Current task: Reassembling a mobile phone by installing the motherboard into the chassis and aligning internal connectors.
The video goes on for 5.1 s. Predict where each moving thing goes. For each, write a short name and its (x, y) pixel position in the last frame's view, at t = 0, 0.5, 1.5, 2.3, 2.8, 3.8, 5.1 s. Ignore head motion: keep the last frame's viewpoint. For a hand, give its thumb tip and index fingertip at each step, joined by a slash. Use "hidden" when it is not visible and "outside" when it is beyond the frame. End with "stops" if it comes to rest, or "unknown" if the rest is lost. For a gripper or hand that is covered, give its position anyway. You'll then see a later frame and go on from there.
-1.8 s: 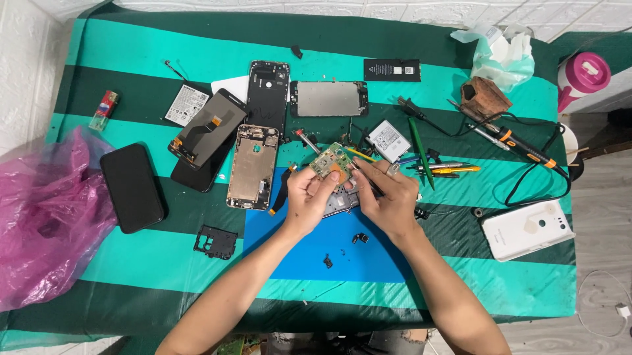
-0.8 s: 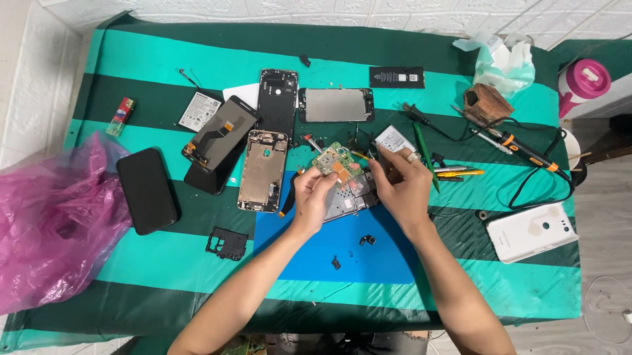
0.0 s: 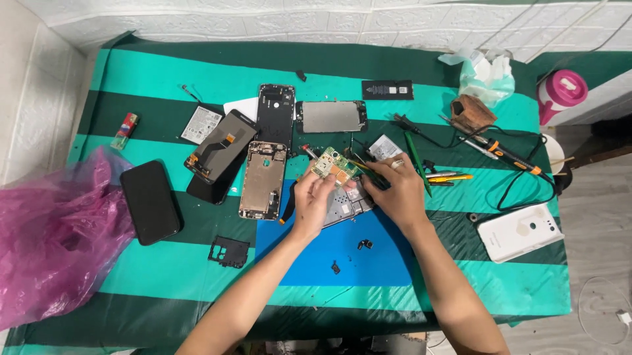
green phone motherboard: (336, 167) (348, 174) (402, 194) (514, 143) (456, 144) (441, 149) (372, 195)
grey phone chassis: (344, 204) (344, 204) (335, 194) (335, 210) (338, 236) stops
metal tweezers: hidden hidden (387, 198) (387, 198) (387, 198) (396, 231) (396, 267)
left hand: (341, 176)/(336, 195) (354, 186)/(345, 170) (347, 210)/(340, 162) (348, 226)/(350, 181) (360, 241)/(358, 202) (368, 221)/(361, 217) (361, 201)/(365, 196)
right hand: (366, 174)/(367, 165) (372, 175)/(365, 170) (426, 189)/(422, 184) (536, 156)/(529, 155) (483, 152)/(477, 149) (467, 155)/(461, 152) (393, 197)/(393, 179)

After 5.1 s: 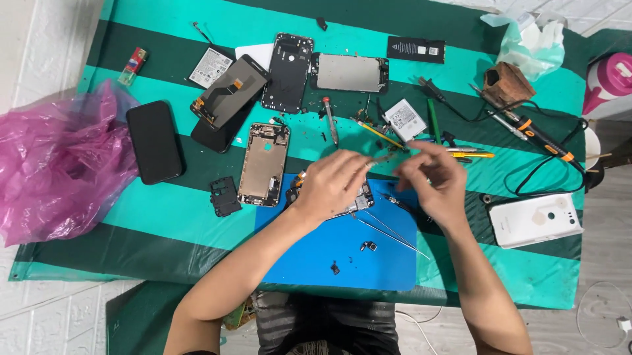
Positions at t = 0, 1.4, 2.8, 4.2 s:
green phone motherboard: (380, 160) (380, 156) (337, 111) (336, 114)
grey phone chassis: (336, 200) (336, 200) (331, 206) (325, 207)
left hand: (367, 166)/(373, 160) (365, 161)/(364, 148) (323, 122)/(323, 116) (327, 123)/(323, 104)
right hand: (403, 165)/(406, 145) (402, 165)/(400, 160) (368, 212)/(355, 179) (406, 151)/(404, 149)

